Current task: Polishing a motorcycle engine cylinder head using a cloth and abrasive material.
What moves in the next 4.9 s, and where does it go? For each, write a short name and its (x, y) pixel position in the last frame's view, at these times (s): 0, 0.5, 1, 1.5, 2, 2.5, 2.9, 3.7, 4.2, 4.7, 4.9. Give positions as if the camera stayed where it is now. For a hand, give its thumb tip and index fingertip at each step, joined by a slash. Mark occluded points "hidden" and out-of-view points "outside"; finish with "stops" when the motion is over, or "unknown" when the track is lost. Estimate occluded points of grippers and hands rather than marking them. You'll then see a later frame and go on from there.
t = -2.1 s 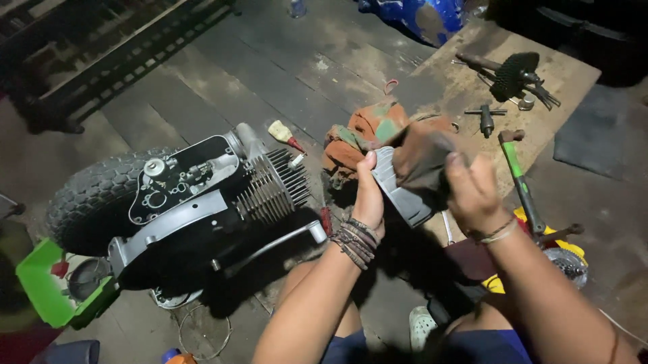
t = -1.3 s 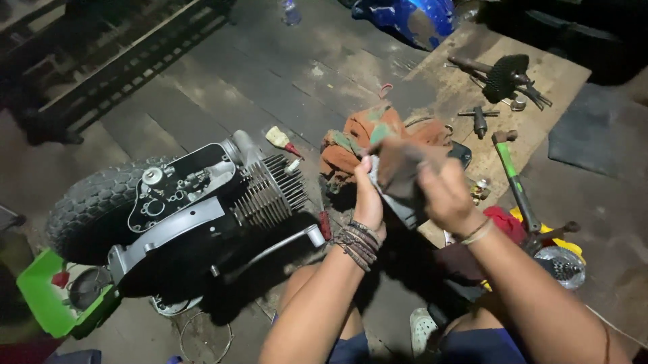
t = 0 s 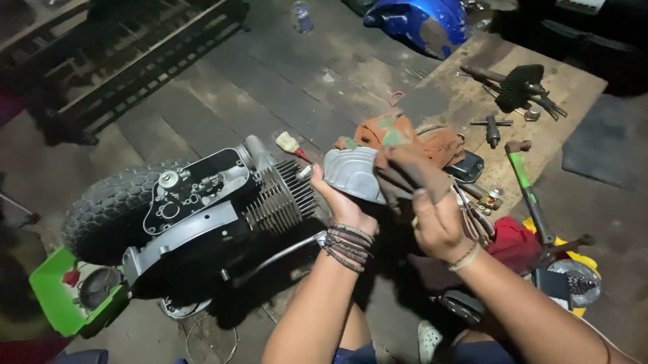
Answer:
silver ribbed metal engine cover: (354, 175) (351, 169) (350, 170) (368, 176) (368, 175) (359, 175) (362, 173) (342, 169) (333, 171) (361, 172) (360, 175)
small brown and green polishing rag: (409, 174) (405, 170) (415, 173) (422, 167) (422, 174) (413, 178) (421, 175) (389, 182) (392, 185) (411, 151) (428, 161)
left hand: (310, 157)/(341, 150) (310, 161)/(336, 153) (305, 154)/(333, 149) (327, 147)/(360, 150) (328, 152)/(359, 150) (321, 154)/(351, 151) (319, 154)/(350, 152) (299, 163)/(327, 152) (285, 162)/(314, 144) (313, 159)/(341, 153) (306, 158)/(342, 152)
right hand: (418, 183)/(391, 150) (402, 182)/(379, 163) (425, 176)/(406, 171) (443, 170)/(424, 155) (431, 168)/(403, 163) (429, 180)/(407, 165) (435, 169)/(418, 152) (373, 210)/(364, 201) (375, 218)/(373, 203) (409, 169)/(398, 157) (422, 184)/(417, 192)

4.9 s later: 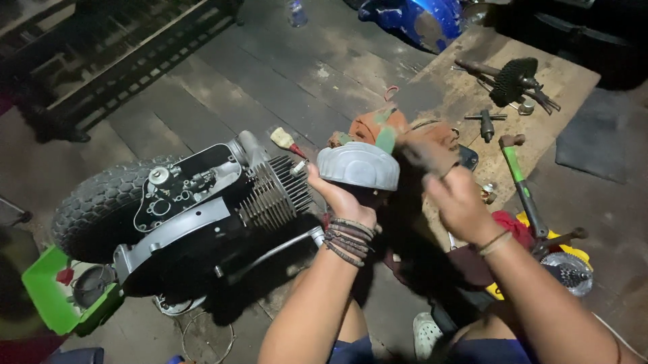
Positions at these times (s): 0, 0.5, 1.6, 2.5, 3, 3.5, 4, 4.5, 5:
silver ribbed metal engine cover: (358, 169) (347, 168) (361, 167) (373, 172) (377, 171) stops
small brown and green polishing rag: (427, 155) (395, 165) (406, 169) (419, 168) (415, 152) (421, 155) (416, 154) (412, 162) (417, 165)
left hand: (303, 152)/(340, 145) (302, 150)/(331, 143) (316, 142)/(339, 147) (332, 148)/(359, 146) (336, 143)/(357, 146) (335, 140)/(355, 148) (343, 140)/(362, 156) (339, 161)/(373, 156) (347, 136)/(351, 151)
right hand: (422, 178)/(417, 185) (374, 203)/(407, 210) (392, 175)/(394, 164) (400, 180)/(407, 171) (396, 165)/(413, 174) (407, 157)/(411, 175) (398, 159)/(420, 173) (394, 163)/(415, 178) (395, 170)/(416, 179)

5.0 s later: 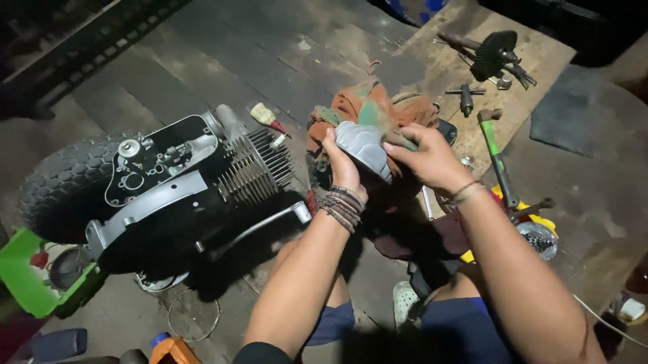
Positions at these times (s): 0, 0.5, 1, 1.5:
silver ribbed metal engine cover: (363, 151) (373, 156) (378, 164) (387, 183)
small brown and green polishing rag: (399, 140) (409, 153) (403, 153) (396, 153)
left hand: (328, 110)/(333, 127) (348, 110)/(341, 126) (362, 127)/(373, 133) (393, 122)/(388, 133)
right hand: (377, 145)/(398, 155) (395, 154)/(408, 165) (392, 172)/(411, 149) (384, 177)/(400, 141)

